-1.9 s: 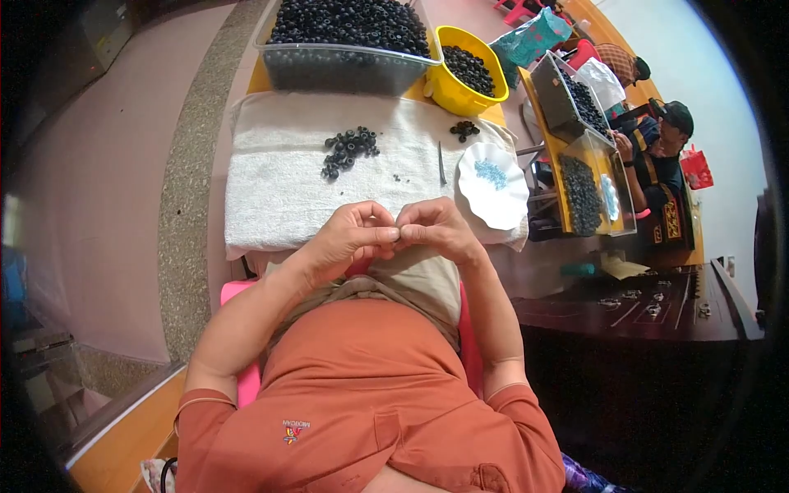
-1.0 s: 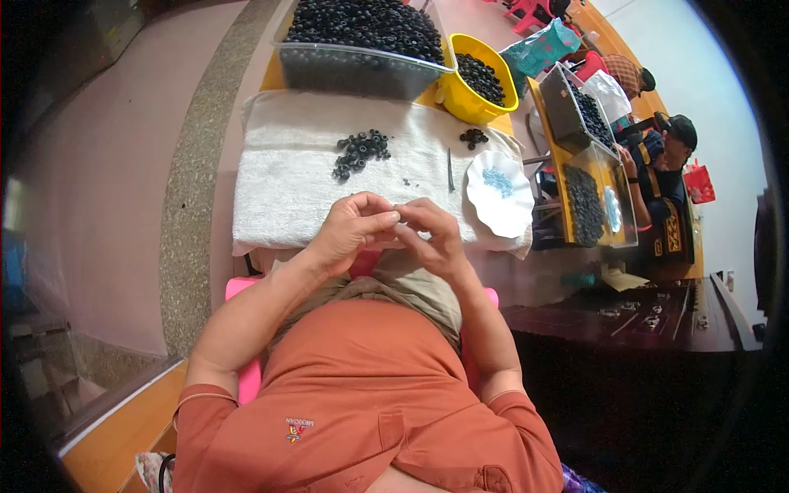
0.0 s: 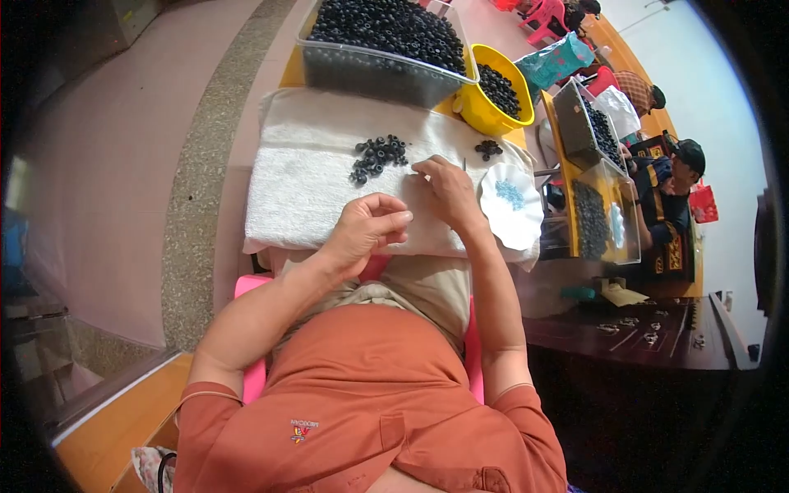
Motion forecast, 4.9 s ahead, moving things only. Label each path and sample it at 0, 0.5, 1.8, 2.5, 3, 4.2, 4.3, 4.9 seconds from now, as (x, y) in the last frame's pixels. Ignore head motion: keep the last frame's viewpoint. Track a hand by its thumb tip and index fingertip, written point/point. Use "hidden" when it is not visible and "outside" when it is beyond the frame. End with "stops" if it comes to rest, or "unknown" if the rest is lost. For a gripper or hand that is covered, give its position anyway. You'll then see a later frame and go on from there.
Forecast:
small black plastic cap: hidden hidden hidden hidden (422, 185) (422, 201) (422, 205) (415, 216)
right hand: (419, 178)/(416, 171) (386, 176)/(382, 165) (372, 186)/(358, 171) (387, 165)/(387, 157) (426, 185)/(427, 178) (431, 198)/(423, 189) (433, 203)/(424, 193) (424, 216)/(414, 213)

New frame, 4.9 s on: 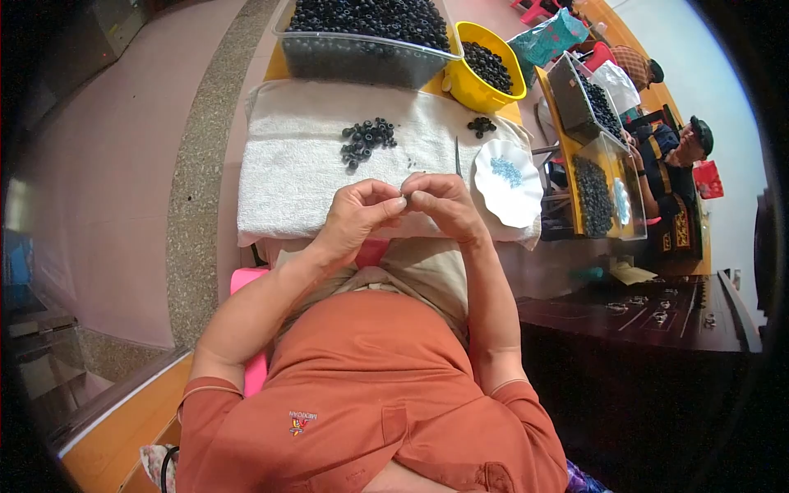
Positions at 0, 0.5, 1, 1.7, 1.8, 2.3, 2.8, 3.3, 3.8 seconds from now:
left hand: (400, 202)/(399, 199) (401, 208)/(398, 197) (396, 199)/(391, 191) (391, 194)/(387, 188) (390, 194)/(386, 187) (391, 194)/(389, 188) (391, 195)/(391, 195) stops
right hand: (415, 196)/(405, 194) (411, 203)/(404, 198) (406, 191)/(398, 196) (391, 213)/(396, 186) (391, 214)/(396, 186) (393, 209)/(398, 183) stops

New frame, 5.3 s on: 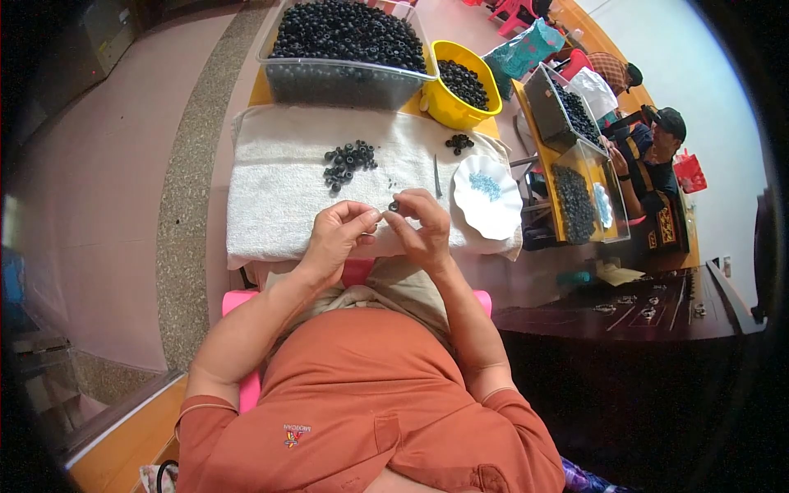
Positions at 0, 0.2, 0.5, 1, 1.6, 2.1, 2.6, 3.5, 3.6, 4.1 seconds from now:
small black plastic cap: (394, 206) (404, 204) (409, 200) (408, 201) (407, 202) (423, 191) (428, 186) (465, 157) (465, 155) (485, 124)
right hand: (389, 216)/(397, 199) (397, 211)/(406, 197) (404, 206)/(411, 194) (402, 208)/(410, 193) (403, 209)/(410, 197) (416, 201)/(426, 183) (421, 197)/(431, 179) (455, 166)/(464, 152) (457, 163)/(466, 148) (477, 130)/(487, 115)

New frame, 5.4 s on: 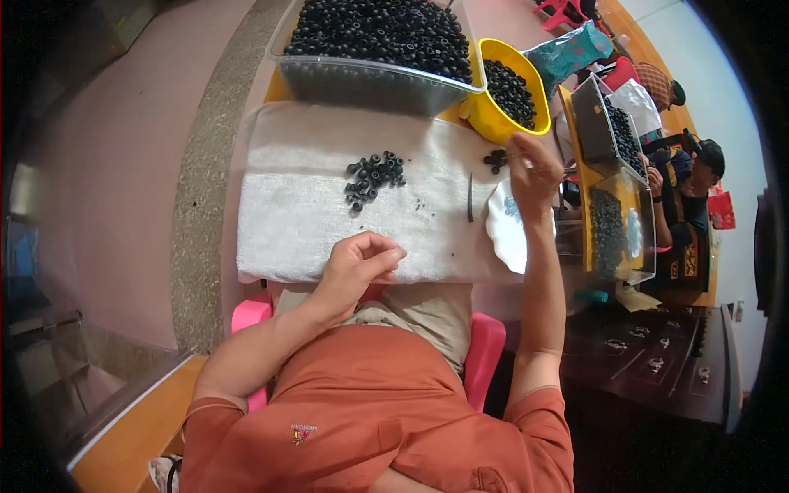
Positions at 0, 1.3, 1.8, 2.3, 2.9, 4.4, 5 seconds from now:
small black plastic cap: hidden hidden (387, 191) (387, 191) (390, 189) (392, 247) (400, 251)
left hand: (395, 254)/(396, 251) (400, 249)/(399, 246) (399, 247)/(400, 245) (399, 247)/(398, 245) (396, 242)/(396, 242) (386, 238)/(386, 232) (393, 244)/(391, 239)
right hand: (509, 144)/(511, 136) (392, 192)/(387, 177) (395, 199)/(392, 180) (392, 194)/(384, 171) (390, 193)/(390, 178) (392, 249)/(396, 231) (399, 255)/(404, 239)

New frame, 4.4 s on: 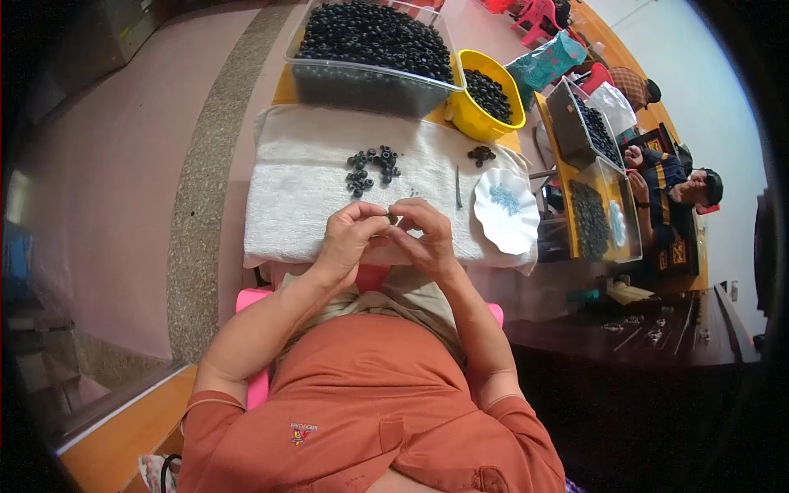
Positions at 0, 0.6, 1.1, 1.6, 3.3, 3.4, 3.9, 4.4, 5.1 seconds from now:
small black plastic cap: (392, 218) (399, 222) (401, 227) (402, 225) (400, 194) stops
right hand: (390, 229)/(393, 211) (396, 235)/(400, 219) (407, 234)/(405, 228) (408, 232)/(404, 227) (409, 201)/(407, 194) (414, 201)/(412, 194) (502, 213)/(502, 205) (505, 209)/(501, 203) (508, 211)/(505, 203)

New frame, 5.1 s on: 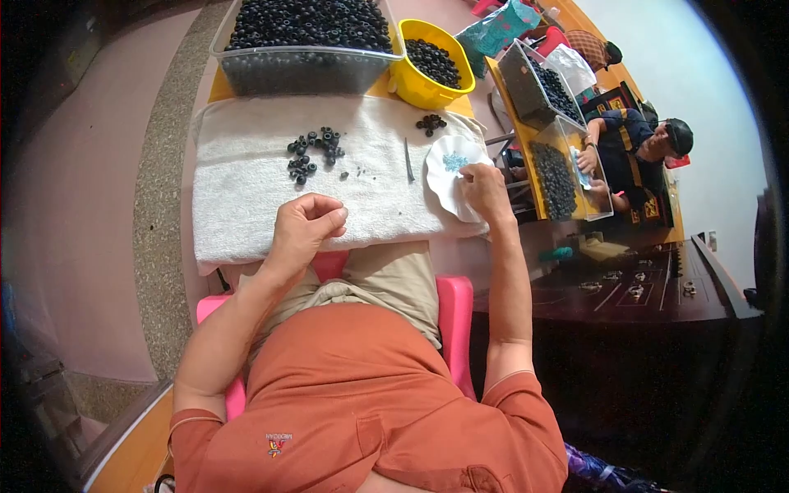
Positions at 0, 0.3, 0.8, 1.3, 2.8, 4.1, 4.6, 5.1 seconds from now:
right hand: (467, 179)/(463, 172) (466, 181)/(461, 177) (462, 178)/(461, 172) (458, 179)/(457, 177) (367, 213)/(361, 213) (355, 213)/(352, 202) (354, 180)/(347, 174) (352, 187)/(349, 183)

